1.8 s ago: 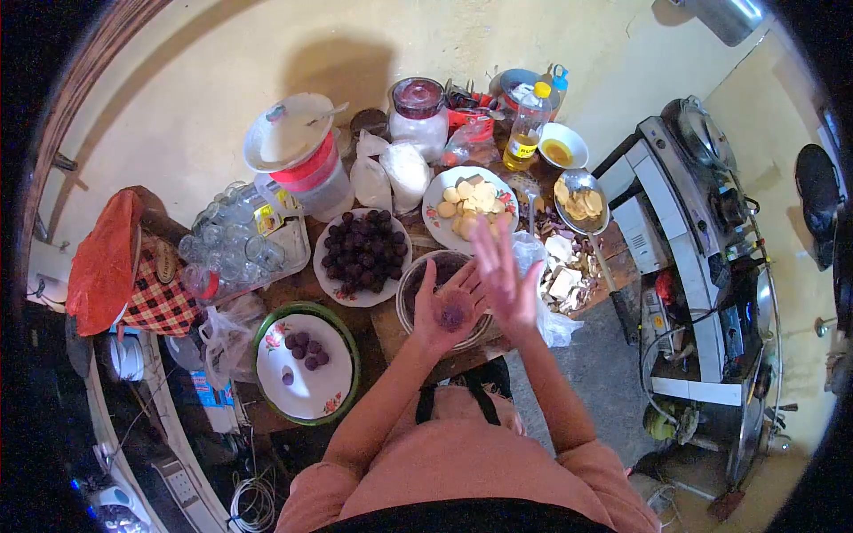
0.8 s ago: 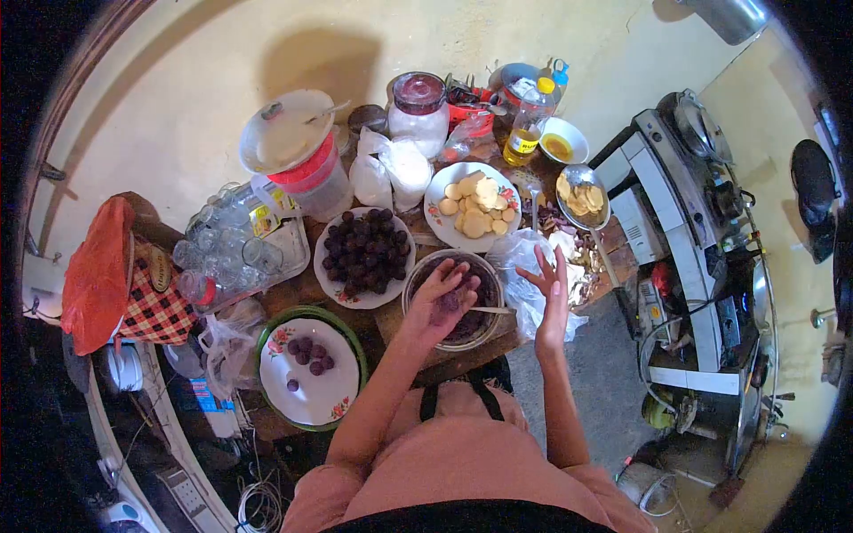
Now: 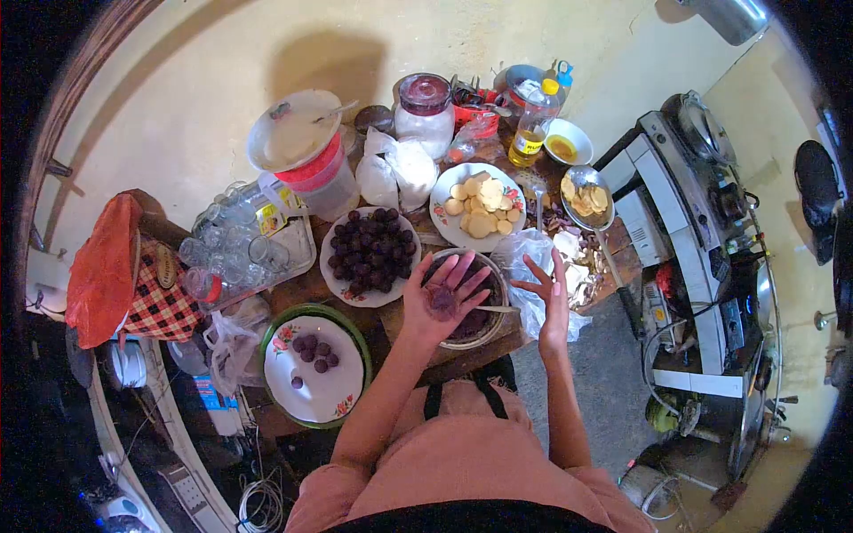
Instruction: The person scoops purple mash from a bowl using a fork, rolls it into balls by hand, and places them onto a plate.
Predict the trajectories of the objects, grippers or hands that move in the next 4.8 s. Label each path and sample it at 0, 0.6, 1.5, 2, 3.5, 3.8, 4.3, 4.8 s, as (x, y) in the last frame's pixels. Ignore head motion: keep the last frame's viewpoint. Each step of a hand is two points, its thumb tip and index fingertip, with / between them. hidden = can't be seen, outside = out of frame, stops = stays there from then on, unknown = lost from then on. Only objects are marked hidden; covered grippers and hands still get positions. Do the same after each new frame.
purple mash ball: (441, 300) (444, 300) (460, 311) hidden hidden hidden hidden (423, 326)
left hand: (427, 253)/(452, 262) (427, 251)/(452, 262) (452, 261)/(489, 253) (416, 261)/(465, 250) (421, 277)/(450, 250) (422, 273)/(464, 248) (457, 275)/(503, 259) (422, 300)/(438, 309)
right hand: (558, 281)/(552, 251) (564, 281)/(554, 251) (463, 289)/(473, 238) (434, 325)/(439, 264) (413, 320)/(407, 266) (421, 322)/(413, 267) (425, 298)/(444, 250) (625, 261)/(590, 214)

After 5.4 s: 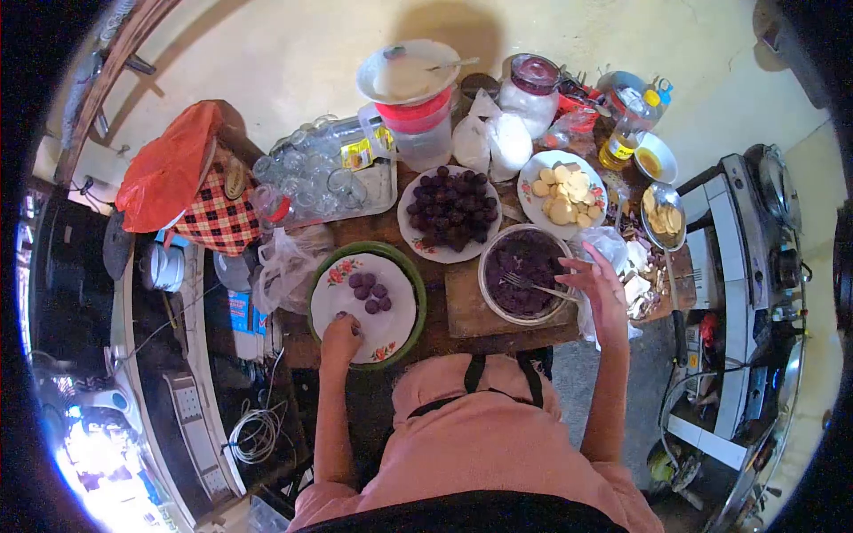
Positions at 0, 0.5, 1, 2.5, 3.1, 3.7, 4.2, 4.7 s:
metal fork: (538, 286) (538, 286) (538, 286) (517, 284) (541, 281) (557, 292) (562, 305) (561, 306)
left hand: (359, 336)/(354, 328) (363, 335)/(355, 311) (374, 318)/(352, 298) (484, 306)/(474, 305) (483, 301)/(474, 298) (529, 237)/(543, 252) (525, 240)/(547, 255) (531, 242)/(559, 264)
right hand: (597, 266)/(584, 243) (620, 285)/(605, 270) (597, 288)/(582, 275) (528, 294)/(524, 288) (581, 275)/(564, 280) (587, 319)/(573, 313) (600, 329)/(588, 321) (585, 325)/(580, 320)

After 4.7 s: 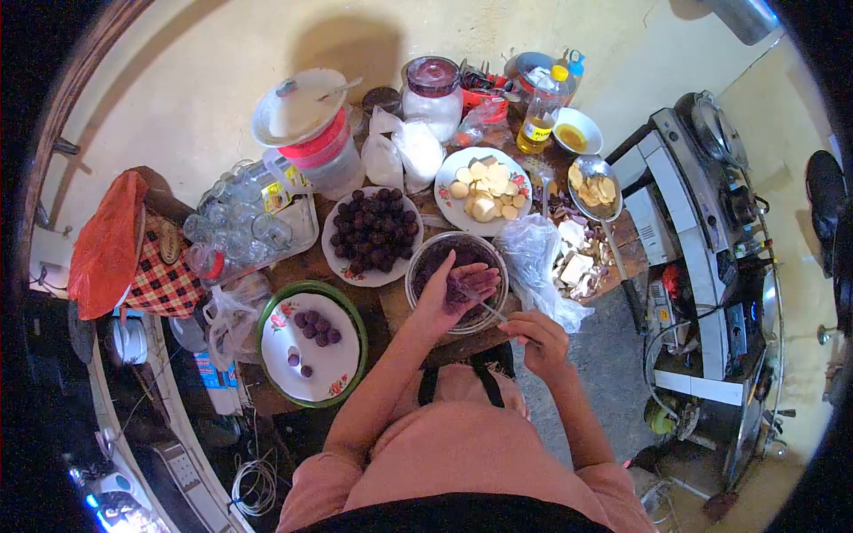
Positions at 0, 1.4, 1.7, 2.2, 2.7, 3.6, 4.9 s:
metal fork: (490, 310) (526, 285) (546, 284) (548, 284) (531, 286) (529, 294) (532, 286)
purple mash ball: (456, 289) hidden (449, 285) (447, 281) (445, 276) hidden (442, 277)
left hand: (451, 250)/(484, 266) (434, 241)/(453, 249) (443, 238)/(469, 233) (435, 247)/(454, 250) (426, 243)/(458, 251) (484, 283)/(471, 296) (436, 238)/(456, 239)
right hand: (517, 327)/(510, 322) (583, 305)/(564, 298) (600, 306)/(580, 300) (603, 306)/(583, 296) (587, 306)/(567, 298) (572, 302)/(554, 299) (578, 300)/(560, 295)

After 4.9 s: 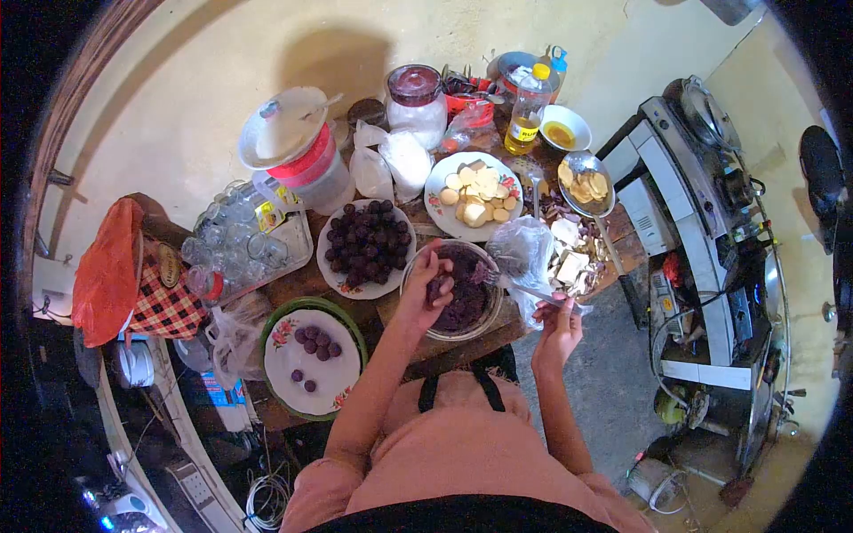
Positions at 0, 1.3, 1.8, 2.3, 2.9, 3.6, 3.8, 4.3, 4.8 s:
metal fork: (525, 289) (530, 310) (536, 316) (540, 317) (517, 321) (524, 307) (525, 301) (507, 308) (488, 312)
purple mash ball: (435, 286) hidden (426, 294) (428, 300) (427, 296) (426, 292) (422, 292) (419, 288) (416, 283)
left hand: (425, 248)/(446, 247) (414, 267)/(430, 266) (427, 264)/(435, 271) (418, 254)/(442, 262) (471, 271)/(471, 287) (435, 262)/(451, 252) (428, 259)/(446, 249) (427, 261)/(445, 267) (411, 249)/(434, 253)
right hand: (572, 300)/(555, 297) (575, 302)/(557, 298) (576, 302)/(557, 298) (578, 304)/(559, 301) (541, 313)/(531, 307) (567, 305)/(549, 302) (569, 302)/(551, 300) (558, 300)/(540, 299) (517, 301)/(513, 300)

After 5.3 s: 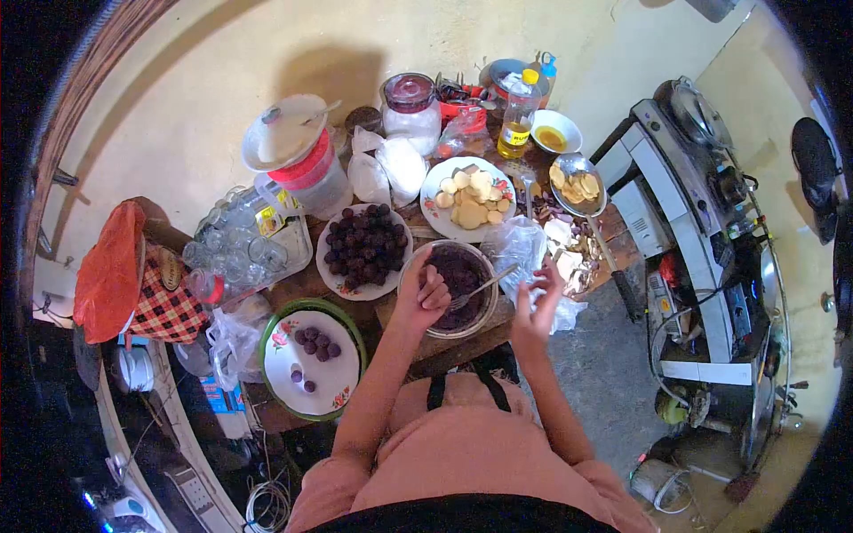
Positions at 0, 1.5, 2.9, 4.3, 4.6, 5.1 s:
left hand: (426, 253)/(427, 280) (387, 250)/(419, 242) (419, 255)/(467, 234) (406, 269)/(447, 243) (400, 266)/(449, 241) (419, 265)/(456, 241)
right hand: (520, 286)/(545, 261) (504, 236)/(475, 237) (412, 290)/(411, 240) (395, 313)/(388, 262) (397, 306)/(391, 251) (415, 281)/(417, 229)

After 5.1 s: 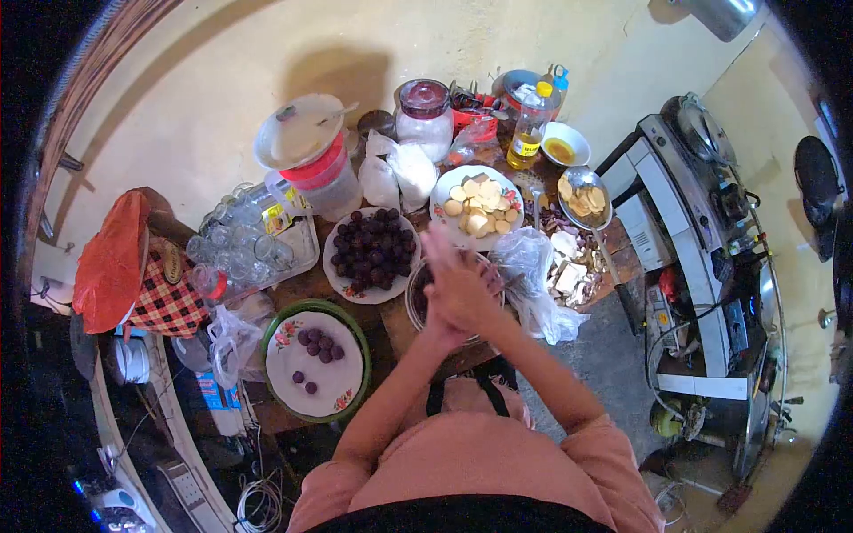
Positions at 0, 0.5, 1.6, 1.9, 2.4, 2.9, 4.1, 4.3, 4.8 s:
metal fork: hidden hidden hidden hidden (483, 298) (476, 300) (514, 295) stops
purple mash ball: hidden hidden (462, 296) (469, 297) (434, 293) (401, 289) hidden hidden (391, 278)
left hand: (430, 272)/(466, 249) (418, 257)/(470, 256) (432, 253)/(479, 250) (434, 257)/(480, 254) (403, 263)/(404, 289) (393, 270)/(408, 262) (423, 266)/(429, 249) (435, 265)/(409, 249) (401, 277)/(386, 264)
right hand: (426, 287)/(431, 236) (434, 299)/(435, 246) (472, 309)/(467, 281) (467, 313)/(465, 287) (511, 279)/(518, 273) (493, 284)/(491, 282) (455, 277)/(448, 252) (505, 252)/(477, 243) (504, 243)/(475, 242)

